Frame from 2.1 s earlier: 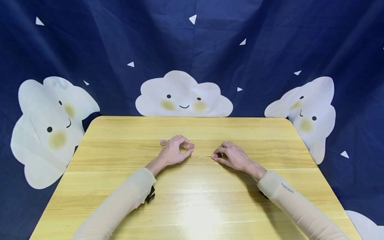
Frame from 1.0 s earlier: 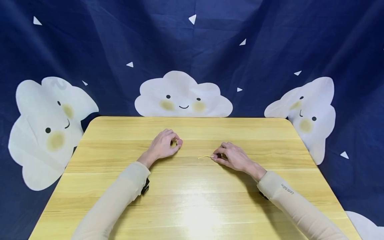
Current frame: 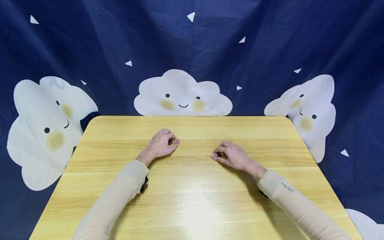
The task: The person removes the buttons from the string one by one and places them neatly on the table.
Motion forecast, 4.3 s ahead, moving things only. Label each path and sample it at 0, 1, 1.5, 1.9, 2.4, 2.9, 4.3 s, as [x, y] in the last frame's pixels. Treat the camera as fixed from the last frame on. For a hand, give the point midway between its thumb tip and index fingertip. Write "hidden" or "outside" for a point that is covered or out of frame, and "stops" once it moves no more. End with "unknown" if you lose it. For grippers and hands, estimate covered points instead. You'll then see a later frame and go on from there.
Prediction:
left hand: [175, 144] [174, 143] [174, 143] [176, 143] [190, 150] [201, 157] [206, 158]

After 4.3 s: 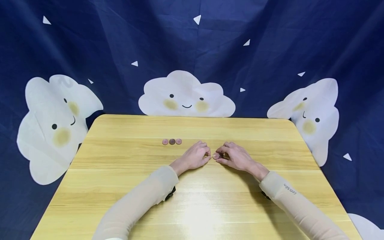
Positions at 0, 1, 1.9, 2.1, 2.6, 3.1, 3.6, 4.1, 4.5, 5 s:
pink button: [216, 156] [216, 156] [216, 157] [216, 156] [215, 156] [211, 157] [209, 155] [207, 154] [204, 152] [202, 152]
left hand: [209, 159] [212, 157] [215, 158] [215, 158] [214, 159] [211, 159] [209, 158] [206, 156] [204, 155] [202, 154]

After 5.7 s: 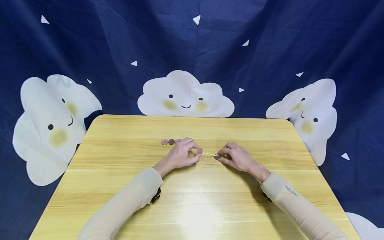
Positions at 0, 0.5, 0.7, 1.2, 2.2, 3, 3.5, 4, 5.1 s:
pink button: [199, 151] [199, 150] [198, 150] [198, 151] [196, 150] [186, 142] stops
left hand: [199, 154] [198, 153] [197, 153] [197, 154] [195, 153] [185, 145] stops

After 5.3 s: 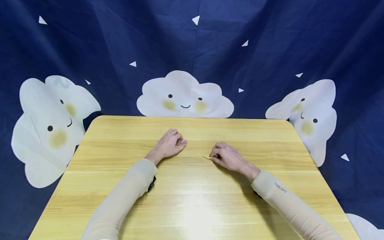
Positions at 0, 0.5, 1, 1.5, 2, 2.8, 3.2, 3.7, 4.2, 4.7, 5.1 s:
left hand: [182, 144] [184, 143] [193, 147] [203, 155] [206, 159] [205, 159] [205, 159] [205, 159] [205, 160] [210, 158] [214, 158]
right hand: [210, 159] [210, 159] [210, 159] [210, 159] [210, 159] [211, 159] [216, 160] [220, 161] [220, 160] stops

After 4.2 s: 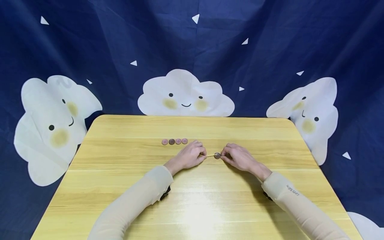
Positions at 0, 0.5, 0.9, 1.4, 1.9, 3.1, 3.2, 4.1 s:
dark brown button: [217, 156] [217, 156] [217, 155] [217, 155] [216, 155] [208, 154] [207, 154] [205, 154]
left hand: [205, 158] [211, 157] [215, 157] [217, 157] [216, 158] [208, 157] [207, 157] [204, 157]

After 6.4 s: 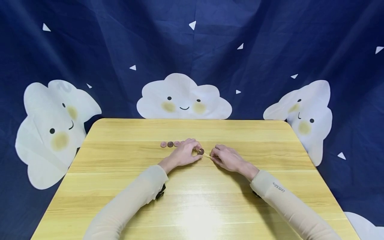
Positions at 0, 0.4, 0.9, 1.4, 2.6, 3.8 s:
dark brown button: [201, 152] [198, 152] [196, 151] [193, 147] [189, 143] [189, 143]
left hand: [200, 155] [198, 154] [196, 154] [193, 149] [189, 145] [189, 144]

